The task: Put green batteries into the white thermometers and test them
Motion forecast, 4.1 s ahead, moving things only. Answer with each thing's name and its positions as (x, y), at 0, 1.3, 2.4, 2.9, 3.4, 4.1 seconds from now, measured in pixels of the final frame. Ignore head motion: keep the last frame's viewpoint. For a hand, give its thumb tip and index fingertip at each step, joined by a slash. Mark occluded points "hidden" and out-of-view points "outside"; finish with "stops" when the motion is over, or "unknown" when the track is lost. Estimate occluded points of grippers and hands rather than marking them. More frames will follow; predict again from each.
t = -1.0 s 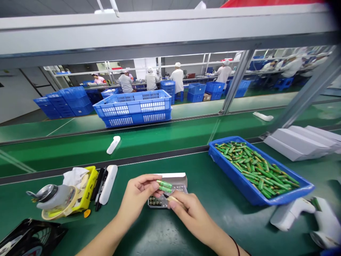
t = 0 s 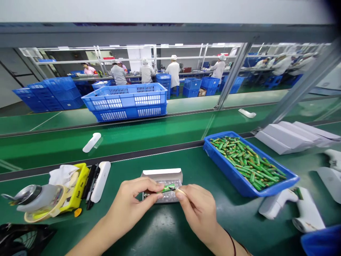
small knife with cream handle: (181, 191) (245, 153) (169, 200) (174, 189) (187, 177) (258, 154)
pair of green batteries: hidden hidden (159, 185) (163, 190) (172, 186) (246, 151)
left hand: (160, 192)/(162, 192) (151, 192)/(156, 191) (156, 189)/(154, 180) (162, 197)/(160, 193) (164, 189)/(169, 185) (146, 195)/(151, 195)
right hand: (183, 190)/(181, 199) (237, 155)/(243, 159) (164, 200)/(173, 212) (172, 188)/(175, 205) (176, 178)/(179, 182) (237, 150)/(247, 158)

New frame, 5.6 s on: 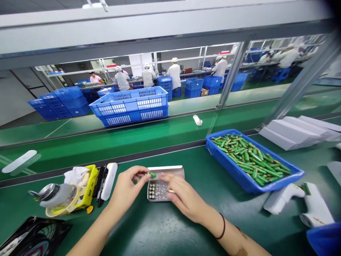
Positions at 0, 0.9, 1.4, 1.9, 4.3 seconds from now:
small knife with cream handle: (171, 191) (176, 191) (179, 187) (181, 183) hidden
pair of green batteries: (151, 175) (167, 183) (170, 190) (170, 203) hidden
left hand: (150, 175)/(151, 173) (165, 187)/(163, 179) (167, 197)/(167, 194) (158, 193)/(161, 192) unknown
right hand: (167, 195)/(166, 197) (168, 190)/(175, 205) (187, 171)/(191, 187) (167, 191)/(178, 190) unknown

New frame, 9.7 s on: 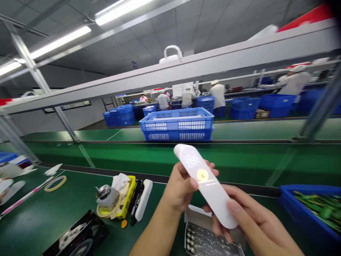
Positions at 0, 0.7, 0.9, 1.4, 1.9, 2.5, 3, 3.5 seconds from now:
white thermometer: (205, 183) (174, 162) (167, 161) (166, 176) stops
small knife with cream handle: hidden outside outside (277, 252) (258, 240) outside outside outside
pair of green batteries: hidden hidden hidden hidden hidden (194, 234) (200, 248) (199, 246)
left hand: (197, 184)/(207, 163) (176, 160)/(174, 158) (170, 162)/(167, 157) (193, 237)/(196, 242) (194, 236)/(196, 238) (190, 232)/(188, 223) (199, 255)/(193, 239) (196, 248)/(193, 235)
right hand: (229, 202)/(210, 193) (297, 203)/(292, 206) (277, 205)/(267, 205) outside (257, 244)/(249, 233) outside outside outside

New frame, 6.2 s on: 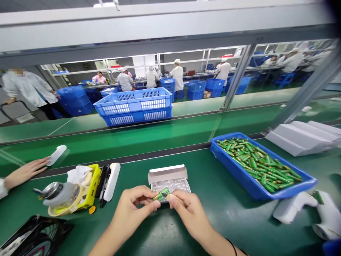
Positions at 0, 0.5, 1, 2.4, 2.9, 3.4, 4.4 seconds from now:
small knife with cream handle: (172, 198) (182, 188) (276, 152) (171, 207) (173, 208) (178, 201) (259, 156)
pair of green batteries: (162, 195) (175, 199) (267, 155) hidden hidden hidden hidden
pair of green batteries: hidden hidden hidden (158, 192) (160, 197) (163, 199) hidden
left hand: (158, 203)/(157, 201) (164, 211)/(175, 206) (151, 188)/(155, 188) (155, 193)/(153, 187) (160, 202)/(156, 194) (162, 209)/(158, 206) (149, 190)/(157, 185)
right hand: (175, 190)/(179, 205) (168, 197)/(173, 197) (257, 152)/(262, 158) (163, 207)/(172, 217) (163, 207)/(171, 219) (173, 194)/(181, 208) (245, 154)/(252, 161)

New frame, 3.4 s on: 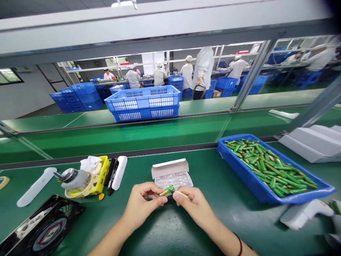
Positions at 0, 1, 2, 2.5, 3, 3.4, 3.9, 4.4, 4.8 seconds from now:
small knife with cream handle: (182, 195) (270, 159) (171, 198) (174, 193) (178, 194) (174, 197) (177, 198) (186, 187) (194, 182)
pair of green batteries: hidden hidden hidden hidden (156, 179) (166, 189) (166, 190) (171, 200) (184, 192)
left hand: (167, 201)/(162, 197) (155, 183)/(162, 178) (157, 188)/(159, 186) (160, 188)/(162, 188) (154, 177)/(154, 174) (164, 191)/(162, 185) (164, 193)/(162, 187) (172, 203)/(174, 200) (154, 184)/(153, 181)
right hand: (177, 187)/(184, 202) (255, 155)/(262, 163) (170, 204)/(168, 204) (171, 197)/(169, 197) (174, 194)/(178, 203) (168, 197)/(172, 211) (168, 197)/(175, 212) (179, 188)/(182, 190) (186, 185)/(192, 184)

